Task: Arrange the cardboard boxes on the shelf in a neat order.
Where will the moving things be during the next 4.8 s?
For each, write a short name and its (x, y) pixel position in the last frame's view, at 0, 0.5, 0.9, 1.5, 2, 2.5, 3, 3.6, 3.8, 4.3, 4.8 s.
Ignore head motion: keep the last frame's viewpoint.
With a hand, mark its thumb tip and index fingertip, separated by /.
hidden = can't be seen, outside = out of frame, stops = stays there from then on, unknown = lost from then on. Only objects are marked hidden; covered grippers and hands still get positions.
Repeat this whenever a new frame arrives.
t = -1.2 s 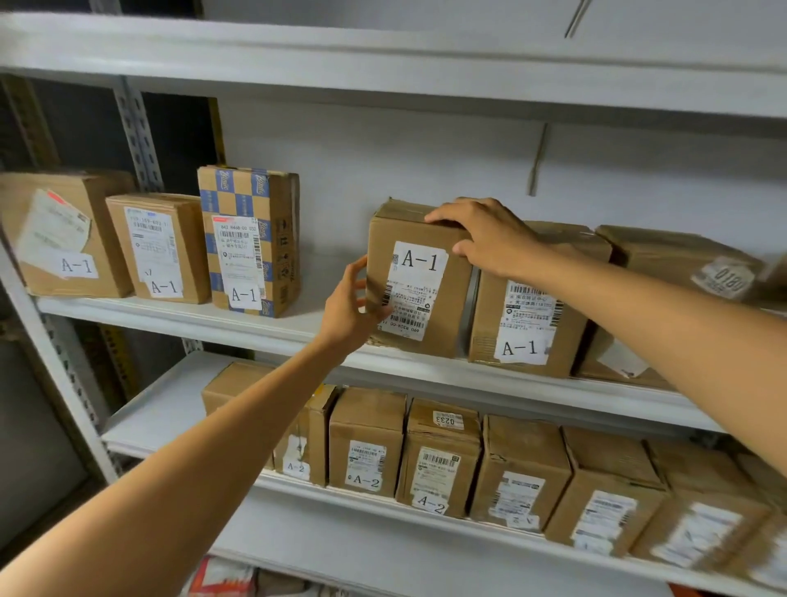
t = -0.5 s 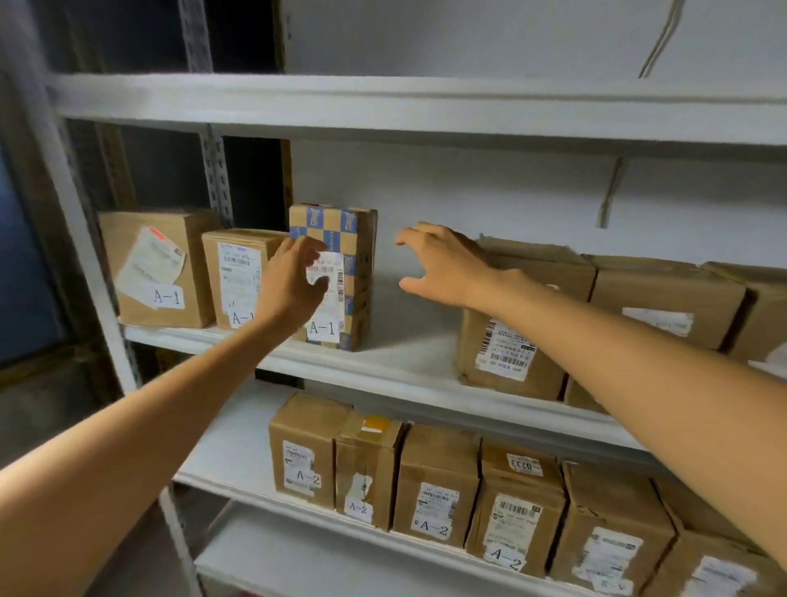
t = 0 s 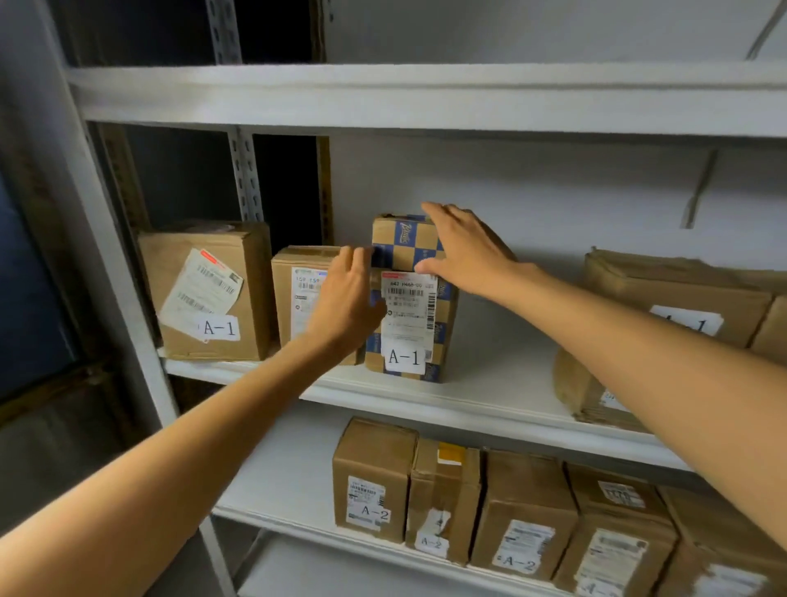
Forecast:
blue checkered cardboard box: (413, 299) (462, 305) (534, 318) stops
small brown box with white label: (314, 302) (314, 302) (314, 302) (314, 302) (337, 311) (431, 330) stops
wide brown box with tilted label: (207, 292) (207, 292) (207, 292) (207, 292) (207, 292) (207, 292) (207, 292) (208, 292) (206, 293) (265, 298) (333, 309)
left hand: (388, 294)/(379, 252) (435, 337)/(426, 302) (502, 358)/(489, 310) (297, 301)/(278, 265) (313, 348)/(298, 314) (403, 376)/(386, 330) (278, 333)/(257, 294) (204, 319)/(168, 299) (201, 320)/(169, 302) (254, 326)/(227, 306) (324, 344)/(296, 316)
right hand: (416, 264)/(423, 203) (474, 256)/(472, 230) (564, 267)/(552, 236) (363, 277)/(362, 240) (338, 271)/(319, 258) (436, 294)/(412, 270) (326, 287)/(318, 261) (212, 260)/(201, 224) (217, 255)/(201, 224) (272, 264)/(264, 234) (345, 274)/(335, 252)

